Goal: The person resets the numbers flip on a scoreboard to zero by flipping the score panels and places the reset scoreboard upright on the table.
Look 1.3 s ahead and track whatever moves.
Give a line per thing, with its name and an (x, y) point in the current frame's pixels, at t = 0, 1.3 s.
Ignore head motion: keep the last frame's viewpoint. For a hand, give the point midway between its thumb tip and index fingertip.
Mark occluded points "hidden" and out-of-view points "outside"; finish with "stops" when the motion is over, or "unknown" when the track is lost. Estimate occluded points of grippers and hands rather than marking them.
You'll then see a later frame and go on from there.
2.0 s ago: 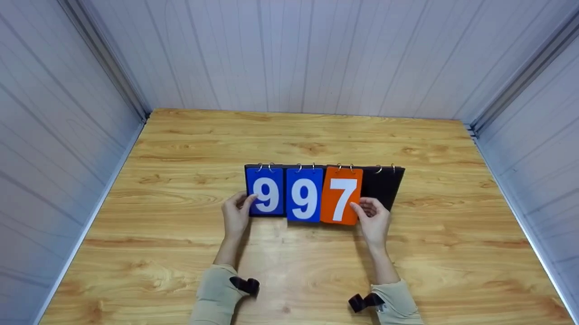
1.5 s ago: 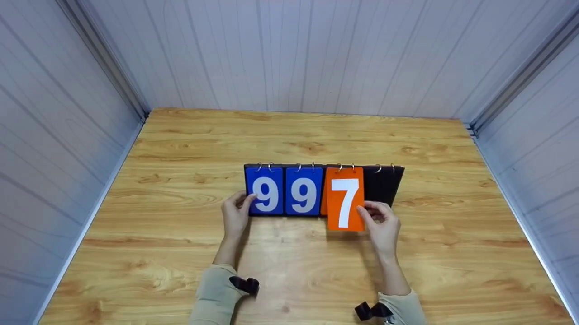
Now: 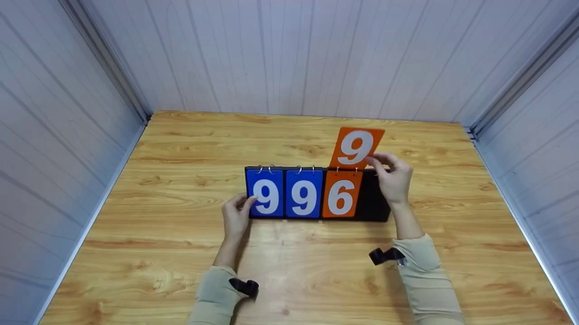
orange number 7 card: (356, 148) (341, 162)

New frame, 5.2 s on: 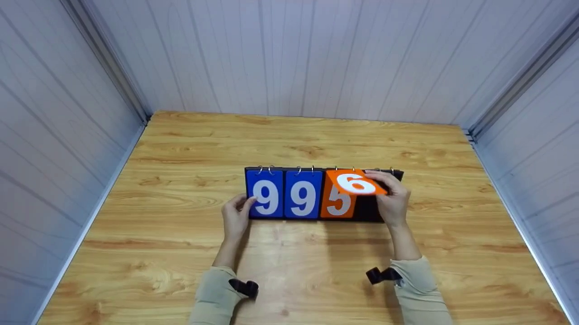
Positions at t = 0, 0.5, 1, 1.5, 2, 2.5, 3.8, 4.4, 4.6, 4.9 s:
orange number 6 card: (356, 182) (354, 145) (346, 142) (340, 162) hidden hidden hidden hidden hidden hidden
right hand: (365, 176) (365, 152) (359, 144) (356, 154) (368, 168) (362, 185) (349, 201) (354, 205) (359, 203) (362, 203)

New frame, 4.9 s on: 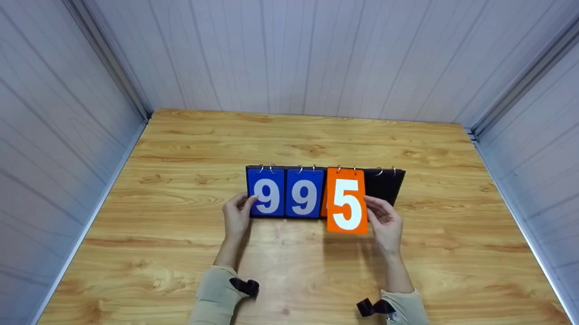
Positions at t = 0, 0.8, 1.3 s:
orange number 5 card: (346, 201) (362, 157) hidden
right hand: (364, 202) (369, 163) unknown

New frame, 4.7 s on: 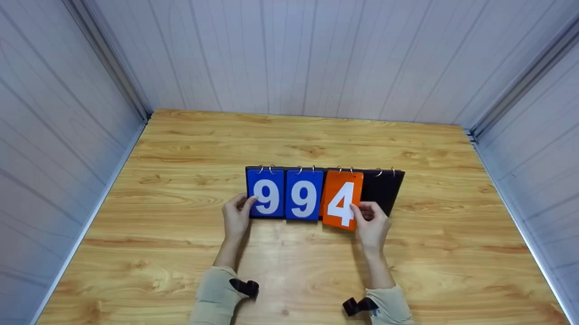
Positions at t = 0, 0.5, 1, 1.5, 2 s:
orange number 4 card: (342, 200) (347, 203) (353, 199) (359, 152) hidden
right hand: (352, 203) (364, 202) (364, 189) (368, 159) unknown

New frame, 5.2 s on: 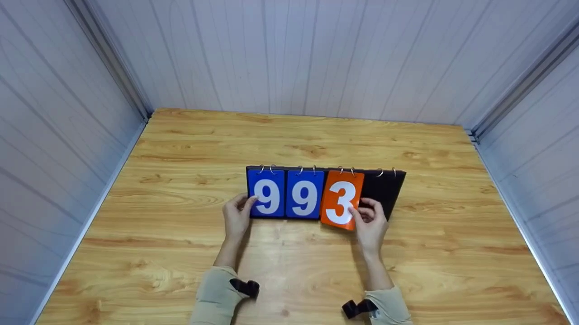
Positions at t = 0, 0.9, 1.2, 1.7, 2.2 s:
orange number 3 card: (342, 200) (352, 198) (359, 177) (359, 146) hidden
right hand: (353, 203) (365, 196) (371, 177) (369, 147) unknown

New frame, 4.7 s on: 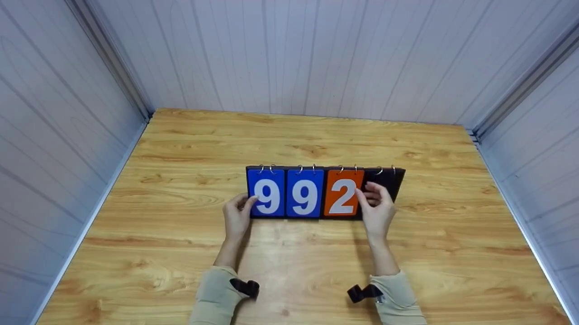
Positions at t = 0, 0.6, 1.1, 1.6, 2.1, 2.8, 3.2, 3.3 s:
orange number 2 card: (344, 193) (341, 193) (342, 196) (344, 200) (348, 200) (365, 173) (358, 142) hidden
right hand: (359, 184) (349, 193) (351, 198) (355, 200) (363, 195) (372, 169) (369, 145) unknown

